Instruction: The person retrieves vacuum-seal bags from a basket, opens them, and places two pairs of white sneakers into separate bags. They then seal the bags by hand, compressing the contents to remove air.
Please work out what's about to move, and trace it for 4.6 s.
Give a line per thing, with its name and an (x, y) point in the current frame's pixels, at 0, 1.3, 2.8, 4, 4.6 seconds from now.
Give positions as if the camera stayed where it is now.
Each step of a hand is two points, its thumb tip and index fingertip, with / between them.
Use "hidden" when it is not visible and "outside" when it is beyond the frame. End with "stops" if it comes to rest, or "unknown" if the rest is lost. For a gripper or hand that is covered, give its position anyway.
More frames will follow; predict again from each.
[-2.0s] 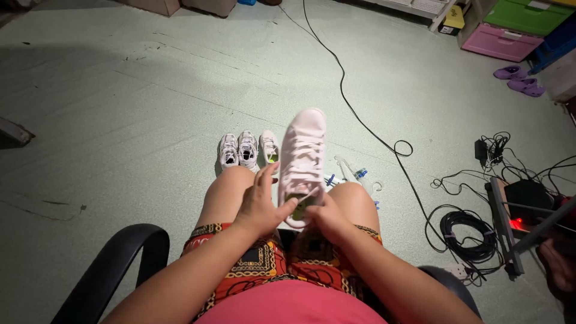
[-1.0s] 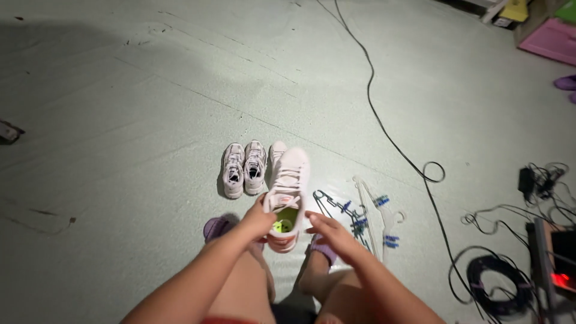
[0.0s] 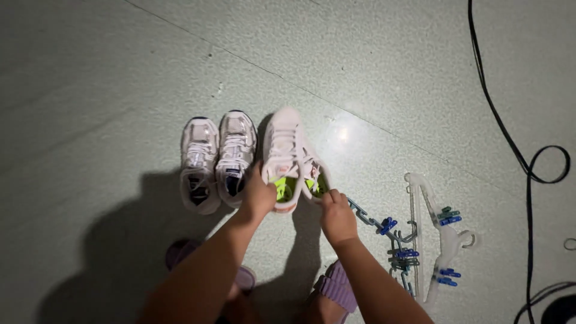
white sneaker with green insole: (283, 159) (104, 322) hidden hidden hidden
white sneaker with green insole: (312, 174) (228, 294) hidden hidden hidden
left hand: (269, 180)/(260, 157) outside unknown

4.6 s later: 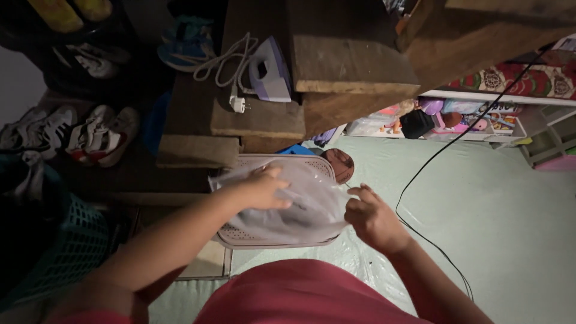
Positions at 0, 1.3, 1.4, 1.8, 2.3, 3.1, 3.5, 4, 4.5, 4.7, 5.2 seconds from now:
clear plastic bag of zip bags: (284, 205) (290, 196) (289, 193) (289, 191) (292, 200) (280, 219) stops
large frosted zip bag: hidden hidden hidden hidden (288, 207) (322, 175) (327, 148) outside (338, 70) (333, 49) (338, 30)
left hand: (287, 206)/(288, 183) (271, 204)/(276, 193) (275, 187)/(274, 182) (277, 159)/(273, 157) (288, 176)/(284, 178) (284, 128)/(282, 120) (287, 113)/(284, 103) outside (272, 27)/(261, 22) outside/(265, 1) (289, 157)/(290, 131)
right hand: (353, 216)/(350, 217) (326, 178)/(327, 177) (324, 175)/(324, 168) (318, 215)/(322, 190) (298, 207)/(297, 205) (355, 157)/(356, 144) (436, 43)/(430, 43) outside (381, 135)/(373, 125) (376, 107)/(371, 92) (381, 57)/(382, 43)

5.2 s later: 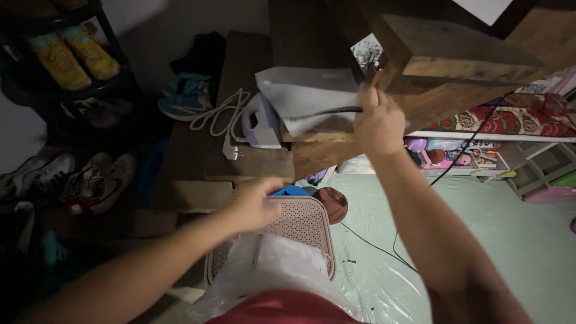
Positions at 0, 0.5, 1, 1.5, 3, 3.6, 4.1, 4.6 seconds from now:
clear plastic bag of zip bags: (273, 267) (273, 267) (273, 267) (285, 265) (284, 245) (289, 245) (286, 252) (273, 246)
large frosted zip bag: (315, 101) (327, 112) (312, 116) stops
small frosted zip bag: hidden hidden hidden hidden hidden (276, 253) (303, 226) (353, 206)
left hand: (281, 210)/(281, 184) (282, 126)/(269, 111) (272, 165)/(263, 147) (269, 241)/(278, 238) (277, 238)/(290, 189) (268, 212)/(292, 189) (288, 197)/(287, 194) (290, 177)/(293, 192)
right hand: (359, 115)/(357, 104) (360, 134)/(356, 128) (328, 198)/(332, 179) (311, 250)/(306, 246) (299, 259)/(303, 255) (276, 258)/(270, 248) (323, 202)/(319, 197) (370, 195)/(365, 185)

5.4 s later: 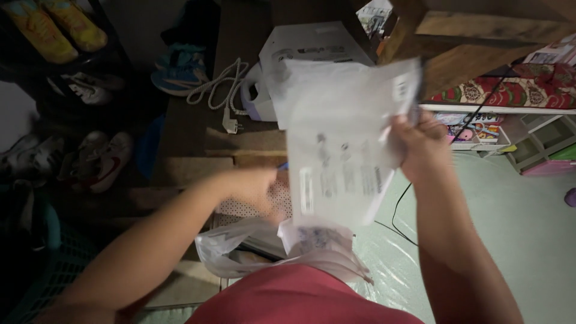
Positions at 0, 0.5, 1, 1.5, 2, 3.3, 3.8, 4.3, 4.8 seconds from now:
clear plastic bag of zip bags: (275, 252) (275, 252) (283, 236) (280, 220) (285, 225) (292, 240) (289, 245) (293, 239) (301, 241)
small frosted zip bag: (347, 144) (342, 133) (315, 172) (282, 211) (268, 226) hidden hidden hidden hidden
large frosted zip bag: hidden hidden hidden hidden hidden hidden hidden (288, 228) (306, 213)
left hand: (279, 219)/(289, 190) (291, 221)/(293, 216) (245, 253)/(250, 244) (231, 229)/(242, 216) (265, 196)/(269, 191) (285, 196)/(286, 195) (287, 198)/(284, 198) (286, 193)/(289, 190) (275, 192)/(285, 187)
right hand: (399, 115)/(399, 110) (376, 144)/(371, 142) (336, 179)/(337, 177) (268, 231)/(270, 228) (265, 262)/(271, 245) (285, 273)/(292, 262) (284, 240)/(289, 238) (298, 223)/(294, 220) (332, 186)/(327, 183)

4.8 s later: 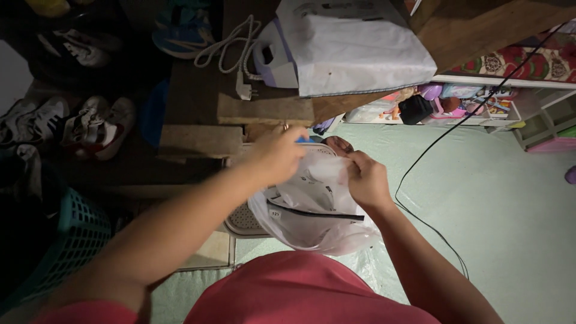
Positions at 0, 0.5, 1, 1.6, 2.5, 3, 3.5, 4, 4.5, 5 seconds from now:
clear plastic bag of zip bags: (306, 216) (302, 229) (278, 215) (278, 215) (278, 215) (278, 215) (289, 190) (300, 133) (293, 193) (293, 193)
large frosted zip bag: (356, 47) (356, 47) (356, 47) (356, 47) (356, 47) (356, 47) (356, 47) (356, 47) (356, 47) outside
large frosted zip bag: (320, 189) (345, 176) (442, 149) (540, 135) outside (357, 16) (357, 16) (357, 16) (357, 16) (345, 54)
left hand: (291, 167)/(301, 162) (315, 225)/(315, 210) (312, 119)/(325, 104) (256, 71)/(263, 85) (291, 55)/(288, 67) (209, 148)/(223, 145) (234, 159)/(231, 158) (235, 104)/(230, 100) (252, 191)/(247, 157) (230, 100)/(224, 91)
right hand: (350, 163)/(345, 159) (411, 117)/(412, 104) (523, 19)/outside (536, 14)/outside outside (371, 219)/(358, 187) (364, 184)/(363, 176) (385, 138)/(378, 129) (364, 121)/(387, 111) (424, 113)/(414, 115)

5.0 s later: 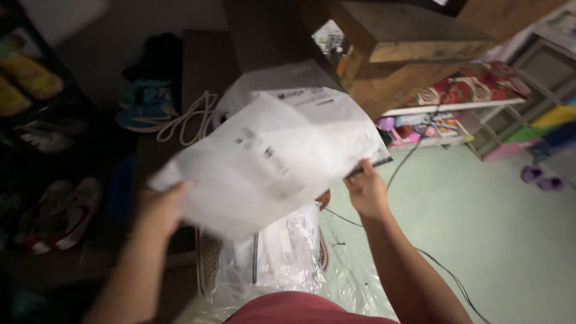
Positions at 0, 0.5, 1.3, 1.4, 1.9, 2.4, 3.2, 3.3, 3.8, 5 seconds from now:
large frosted zip bag: (337, 117) (433, 267) outside outside hidden hidden hidden hidden hidden hidden
large frosted zip bag: (252, 167) (325, 295) outside outside outside outside outside outside hidden hidden
left hand: (188, 183)/(183, 174) (339, 240)/(339, 235) outside outside outside outside outside outside outside outside
right hand: (368, 160)/(360, 163) (487, 291)/(480, 285) outside outside outside outside outside outside outside outside

